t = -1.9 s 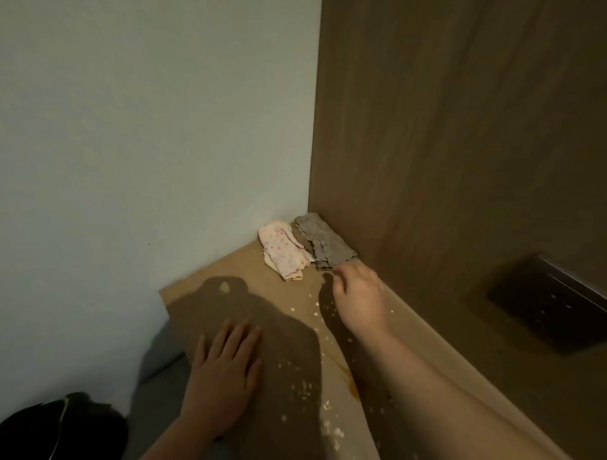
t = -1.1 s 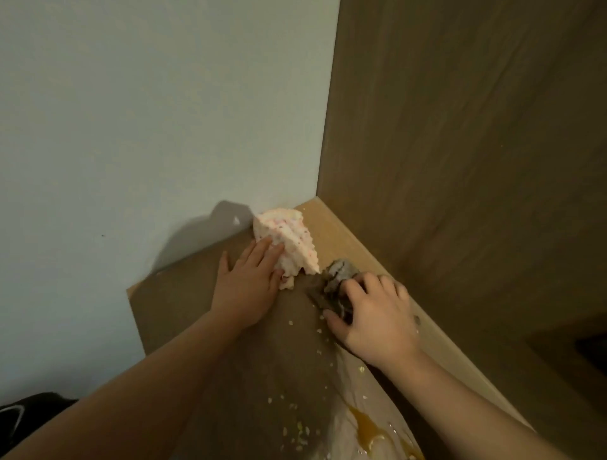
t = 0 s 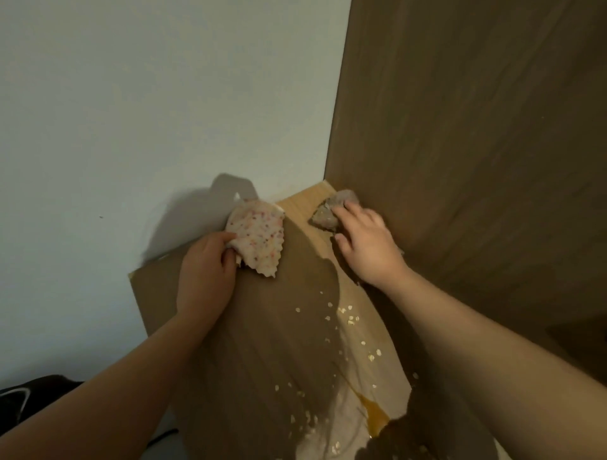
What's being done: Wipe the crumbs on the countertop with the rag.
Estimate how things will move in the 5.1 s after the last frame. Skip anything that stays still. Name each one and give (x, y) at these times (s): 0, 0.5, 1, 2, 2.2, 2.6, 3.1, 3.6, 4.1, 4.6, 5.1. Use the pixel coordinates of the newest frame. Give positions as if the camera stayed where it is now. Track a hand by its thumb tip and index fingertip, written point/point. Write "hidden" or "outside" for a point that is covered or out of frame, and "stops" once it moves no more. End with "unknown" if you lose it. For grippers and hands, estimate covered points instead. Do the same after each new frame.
gray rag: (340, 214) (373, 240) (337, 287) (361, 267) (287, 356) (250, 353) (245, 347) (246, 455) (232, 426) (230, 346) (192, 320)
white cloth with pink speckles: (256, 235) (317, 210) (322, 213) stops
left hand: (229, 248)/(232, 234) (323, 234)/(323, 209) (221, 298)/(208, 274) (211, 300)/(195, 273) (212, 298)/(196, 272) (194, 301)/(196, 280) (188, 306)/(193, 279) (194, 302)/(196, 273) (190, 355)/(187, 323) (187, 381)/(185, 325) (124, 341)/(127, 299)
right hand: (335, 230)/(328, 201) (374, 265)/(364, 234) (341, 290)/(332, 267) (364, 276)/(367, 248) (290, 373)/(282, 349) (254, 370)/(244, 346) (259, 359)/(243, 346) (259, 448)/(234, 441) (245, 438)/(231, 421) (248, 346)/(224, 330) (209, 324)/(178, 312)

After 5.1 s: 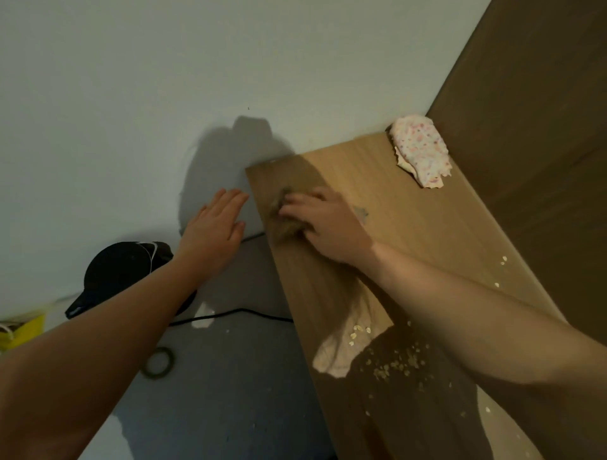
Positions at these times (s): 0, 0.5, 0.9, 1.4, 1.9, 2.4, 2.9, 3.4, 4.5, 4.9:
gray rag: (296, 214) (307, 256) (352, 280) (374, 341) (466, 243) (491, 294) (489, 363) (430, 404) (375, 375) (360, 438)
left hand: (241, 219)/(244, 189) (269, 221)/(274, 199) (324, 242)/(330, 217) (345, 257)/(334, 229) (355, 263)/(338, 226) (355, 263)/(338, 227) (352, 264)/(335, 228) (358, 316)/(356, 272) (324, 319)/(333, 283) (315, 315)/(323, 278)
right hand: (306, 222)/(282, 208) (320, 262)/(300, 251) (363, 294)/(343, 279) (388, 358)/(363, 344) (473, 261)/(464, 230) (496, 316)/(495, 281) (501, 387)/(491, 350) (453, 432)/(429, 384) (399, 388)/(366, 363) (377, 450)/(348, 440)

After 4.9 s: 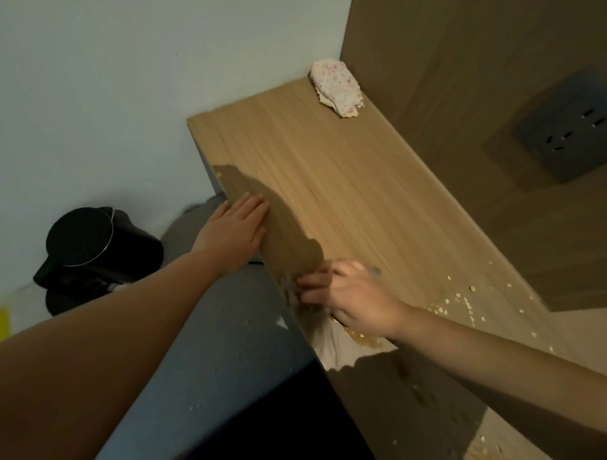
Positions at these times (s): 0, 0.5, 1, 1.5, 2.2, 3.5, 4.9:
gray rag: (309, 296) (356, 331) (463, 240) (513, 277) (484, 312) (452, 282) (429, 397)
left hand: (264, 221)/(268, 195) (296, 244)/(290, 215) (372, 250)/(371, 222) (374, 252)/(370, 219) (374, 252)/(372, 218) (371, 306)/(376, 273) (349, 319)/(367, 290)
right hand: (323, 301)/(301, 299) (373, 328)/(350, 331) (475, 254)/(467, 220) (505, 294)/(511, 277) (479, 323)/(486, 299) (453, 291)/(450, 265) (422, 407)/(444, 372)

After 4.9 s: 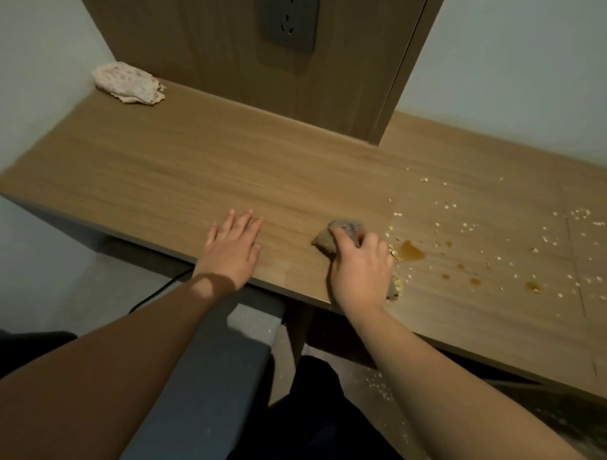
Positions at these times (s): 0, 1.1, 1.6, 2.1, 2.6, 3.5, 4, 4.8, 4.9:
gray rag: (341, 241) (422, 261) (494, 285) (525, 298) (452, 275) (408, 228) (398, 206) (412, 159) (374, 159)
left hand: (260, 237)/(260, 209) (277, 240)/(265, 213) (327, 241)/(313, 214) (335, 242)/(318, 218) (326, 247)/(324, 234) (324, 211)/(331, 191) (330, 185)/(332, 167) (331, 186)/(326, 163) (330, 187)/(325, 164)
right hand: (342, 251)/(338, 218) (414, 279)/(416, 255) (485, 301)/(491, 276) (516, 321)/(523, 293) (447, 293)/(449, 263) (408, 247)/(409, 220) (400, 224)/(400, 193) (416, 168)/(420, 144) (379, 161)/(372, 140)

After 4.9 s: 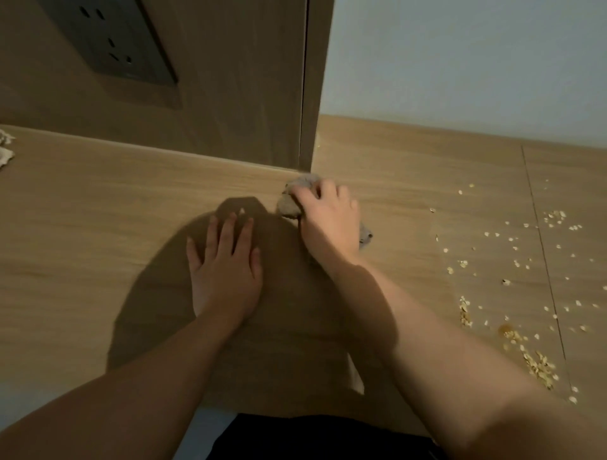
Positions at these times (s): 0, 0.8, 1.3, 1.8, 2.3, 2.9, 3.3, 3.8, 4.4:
gray rag: (303, 198) (324, 198) (383, 205) (401, 227) (433, 262) (482, 292) (507, 330) (533, 364) (570, 367)
left hand: (255, 246)/(246, 213) (257, 246)/(247, 219) (255, 246)/(246, 214) (252, 243)/(246, 214) (255, 250)/(247, 218) (325, 308)/(313, 270) (354, 319)/(336, 281) (389, 339)/(370, 299) (391, 334)/(373, 301)
right hand: (310, 201)/(297, 174) (321, 203)/(303, 185) (376, 218)/(372, 210) (393, 240)/(400, 218) (430, 274)/(426, 248) (483, 302)/(489, 273) (500, 345)/(505, 316) (524, 378)/(527, 350) (561, 379)/(565, 352)

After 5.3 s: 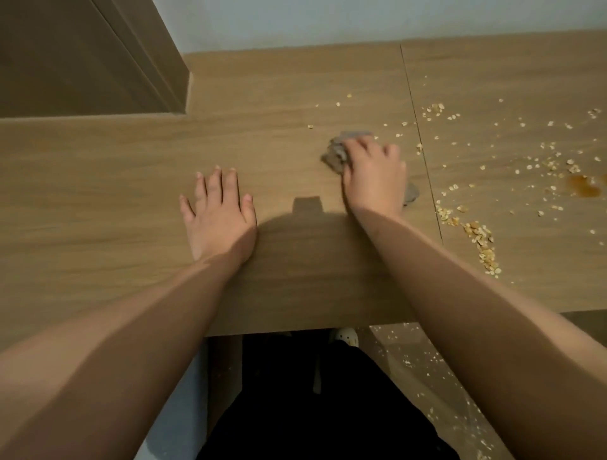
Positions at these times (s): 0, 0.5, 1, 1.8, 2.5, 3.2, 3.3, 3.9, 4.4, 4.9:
gray rag: (348, 154) (364, 153) (393, 189) (301, 249) (284, 163) (361, 189) (292, 210) (277, 167) (272, 108) (336, 60)
left hand: (243, 193)/(227, 165) (243, 192)/(228, 166) (241, 192)/(228, 165) (235, 230)/(231, 197) (190, 218)/(182, 196) (236, 182)/(227, 156) (240, 172)/(231, 140) (237, 160)/(231, 142) (237, 162)/(231, 144) (238, 163)/(232, 151)
right hand: (350, 157)/(346, 131) (363, 164)/(364, 140) (397, 196)/(402, 171) (295, 263)/(287, 245) (287, 168)/(282, 146) (357, 203)/(356, 188) (291, 230)/(290, 215) (278, 181)/(272, 165) (277, 123)/(271, 106) (336, 73)/(332, 51)

